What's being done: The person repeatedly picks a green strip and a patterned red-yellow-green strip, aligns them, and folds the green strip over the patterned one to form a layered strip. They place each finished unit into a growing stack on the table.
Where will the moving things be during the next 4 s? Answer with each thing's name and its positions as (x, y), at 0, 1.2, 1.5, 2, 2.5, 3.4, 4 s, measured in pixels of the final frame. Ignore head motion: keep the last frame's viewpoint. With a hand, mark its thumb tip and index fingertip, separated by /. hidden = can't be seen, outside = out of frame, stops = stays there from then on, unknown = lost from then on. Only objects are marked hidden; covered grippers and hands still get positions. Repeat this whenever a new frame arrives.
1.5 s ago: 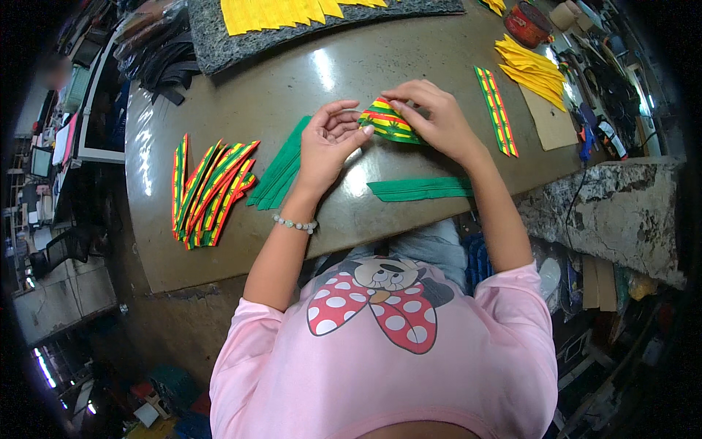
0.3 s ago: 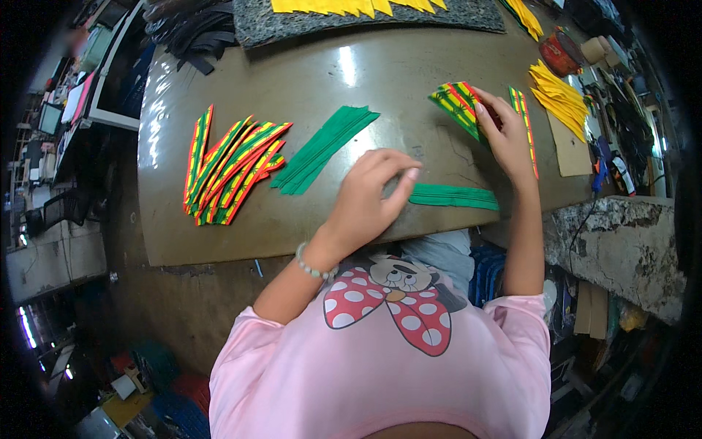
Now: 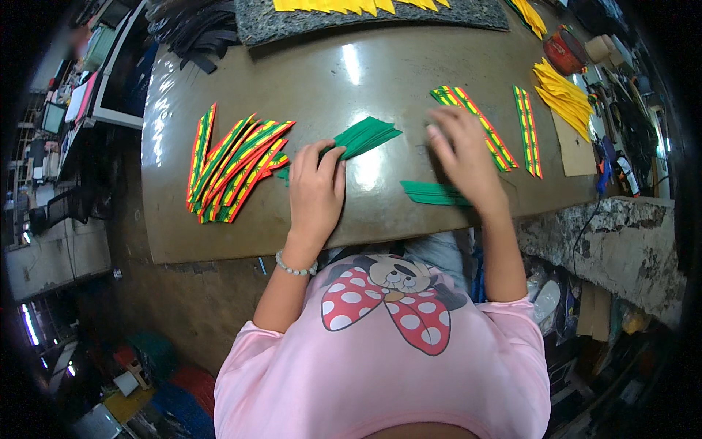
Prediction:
bunch of red-yellow-green patterned strips: (480, 127) (480, 127) (480, 127) (480, 127) (466, 118) (454, 181) (444, 195)
green strip: (446, 194) (446, 194) (472, 208) (421, 189) (395, 188) stops
bunch of green strips: (346, 145) (375, 136) (361, 114) (348, 115) stops
left hand: (339, 165)/(336, 152) (351, 151)/(348, 139) (350, 125)/(357, 109) (381, 211)/(384, 203) (381, 218)/(389, 211) (411, 162)/(418, 161) (403, 161)/(410, 171)
right hand: (434, 136)/(434, 115) (414, 162)/(418, 147) (434, 178)/(439, 170) (452, 131)/(444, 144) (446, 97)/(449, 84) (437, 169)/(431, 149) (434, 185)/(433, 168)

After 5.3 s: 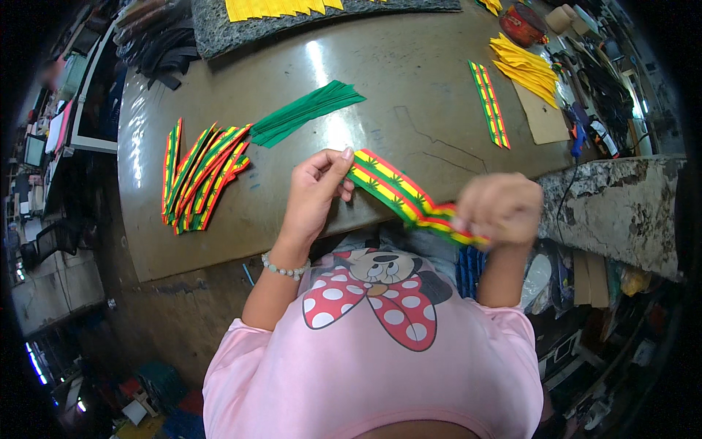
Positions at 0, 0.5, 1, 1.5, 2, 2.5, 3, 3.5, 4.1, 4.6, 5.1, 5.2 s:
bunch of red-yellow-green patterned strips: (415, 209) (560, 208) (447, 125) stops
red-yellow-green patterned strip: hidden (365, 206) (368, 210) (351, 210) (368, 233) (396, 230) (410, 198) (463, 189) (390, 221) (334, 185) stops
red-yellow-green patterned strip: hidden (371, 191) (379, 201) (552, 234) (400, 85) stops
green strip: (358, 177) (358, 177) (358, 177) (358, 177) (358, 177) (359, 176) (380, 171) (336, 201) (333, 171) stops
left hand: (344, 150)/(353, 163) (315, 169)/(323, 178) (325, 168)/(331, 177) (293, 162)/(302, 176) (351, 245)/(348, 239) (330, 190)/(328, 178) (371, 209)/(364, 197) (357, 188)/(339, 176) (304, 191)/(294, 179) (296, 200)/(294, 183) stops
right hand: (479, 236)/(486, 232) (543, 123)/(544, 119) (351, 188)/(348, 174) (594, 165)/(596, 136) (367, 124)/(363, 116) (387, 224)/(385, 224) (408, 186)/(407, 193) (460, 168)/(455, 174) (384, 213)/(388, 212) (306, 193)/(320, 191) (314, 196)/(325, 191) (314, 195)/(325, 191)

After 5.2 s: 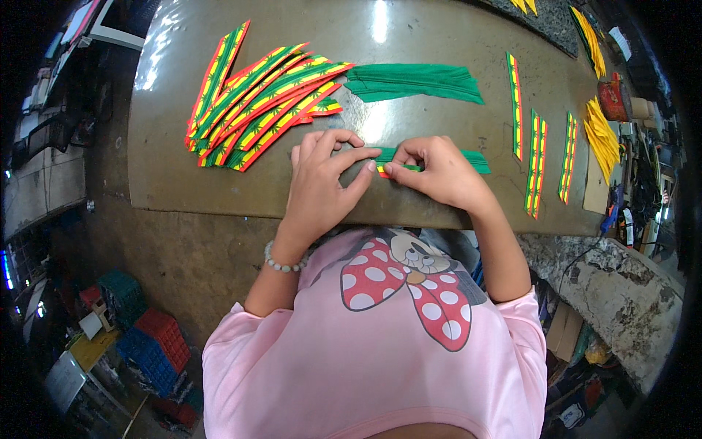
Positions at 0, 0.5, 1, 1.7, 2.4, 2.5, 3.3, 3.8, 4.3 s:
left hand: (370, 170)/(372, 152) (373, 170)/(379, 156) (370, 177)/(391, 166) (390, 189)/(405, 168) (402, 192)/(412, 162) (402, 191)/(411, 163) (426, 197)/(436, 163) (443, 189)/(453, 164) (433, 190)/(448, 165)
right hand: (390, 173)/(400, 170) (420, 167)/(435, 170) (421, 166)/(438, 171) (426, 167)/(443, 173) (440, 163)/(453, 170) (440, 162)/(452, 170) (456, 165)/(466, 170) (458, 166)/(472, 171) (471, 164)/(477, 175)

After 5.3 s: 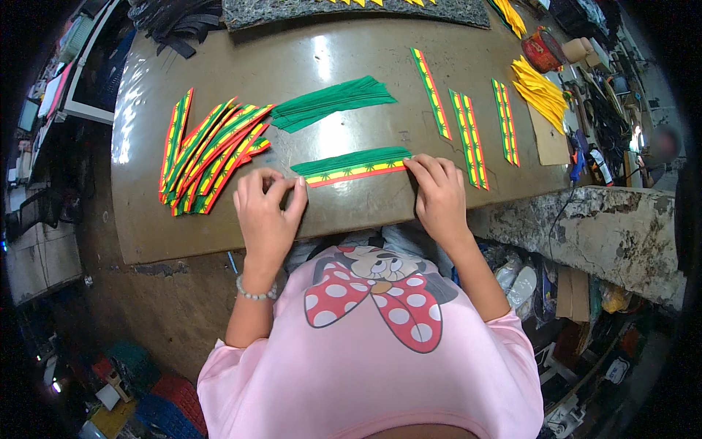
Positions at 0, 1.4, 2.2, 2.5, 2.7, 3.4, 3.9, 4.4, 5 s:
red-yellow-green patterned strip: (355, 172) (349, 189) (347, 189) (349, 188) (349, 187) (347, 172) (357, 171) stops
red-yellow-green patterned strip: (432, 92) (420, 135) (409, 227) (409, 211) (418, 220) (459, 215) (419, 205) (424, 117) (397, 175)
green strip: (351, 160) (356, 204) (345, 202) (352, 202) (352, 200) (353, 183) (361, 184) stops
left hand: (307, 184)/(301, 177) (358, 202)/(366, 184) (391, 217)/(389, 195) (385, 207)/(383, 182) (380, 208)/(377, 182) (356, 183)/(355, 170) (367, 180)/(368, 176) (352, 141)/(343, 130) (332, 168)/(328, 142)
right hand: (421, 186)/(409, 159) (413, 117)/(414, 107) (405, 228)/(396, 218) (395, 209)/(389, 197) (391, 220)/(385, 206) (435, 213)/(427, 207) (402, 206)/(397, 206) (439, 105)/(437, 106) (399, 173)/(400, 163)

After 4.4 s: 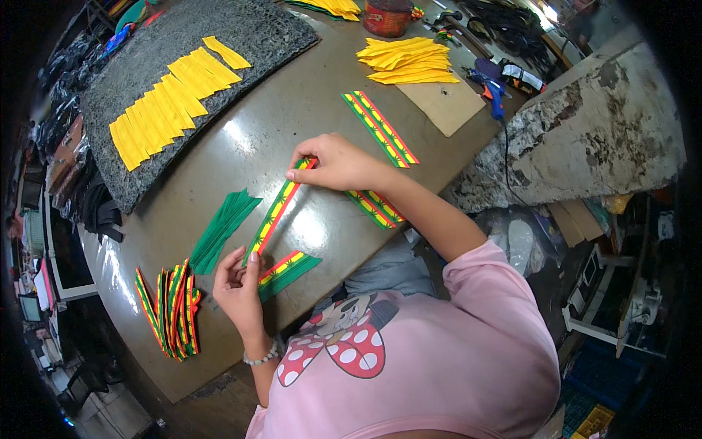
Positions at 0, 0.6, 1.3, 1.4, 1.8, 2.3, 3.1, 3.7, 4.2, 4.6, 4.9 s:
red-yellow-green patterned strip: (276, 211) (261, 307) (281, 292) (282, 291) (279, 292) (278, 293) (276, 294) (281, 290) (281, 289) (282, 284) (282, 282)
left hand: (251, 255)/(242, 247) (231, 303)/(217, 289) (258, 312)/(246, 302) (258, 312)/(247, 302) (250, 309)/(245, 301) (253, 309)/(245, 301) (260, 312)/(245, 297) (270, 315)/(261, 302) (273, 313)/(264, 297) (291, 302)/(274, 285) (289, 303)/(271, 284)
right hand: (291, 180)/(298, 174) (264, 292)/(260, 284) (267, 299)/(277, 291) (268, 300)/(277, 291) (268, 300)/(276, 294) (267, 300)/(277, 292) (267, 301)/(276, 292) (281, 283)/(296, 274) (282, 280)/(297, 272) (280, 278)/(294, 269) (293, 270)/(308, 261)

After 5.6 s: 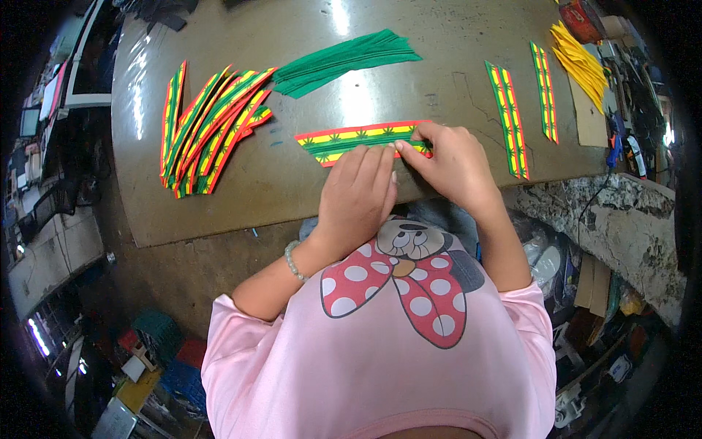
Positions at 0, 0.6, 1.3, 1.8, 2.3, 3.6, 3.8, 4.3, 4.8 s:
bunch of red-yellow-green patterned strips: (510, 121) (510, 121) (510, 121) (510, 121) (510, 121) (510, 121) (510, 121) (505, 166) (489, 232)
bunch of green strips: (344, 60) (344, 60) (344, 60) (344, 60) (344, 60) (367, 71) (362, 57) (347, 32) (347, 32)
green strip: hidden hidden hidden hidden hidden (380, 91) (435, 141) (450, 140) (450, 140)
left hand: (394, 181)/(394, 147) (391, 177)/(397, 147) (410, 174)/(421, 142) (405, 166)/(413, 140) (317, 142)/(309, 134) (344, 102)/(334, 82) (335, 99)/(321, 76) (389, 126)/(390, 96) (449, 154)/(452, 146)
right hand: (403, 143)/(427, 143) (425, 143)/(443, 148) (439, 142)/(450, 149) (441, 152)/(455, 140) (413, 164)/(418, 143) (394, 110)/(387, 99) (433, 143)/(432, 138) (479, 84)/(486, 77) (473, 172)/(475, 161)

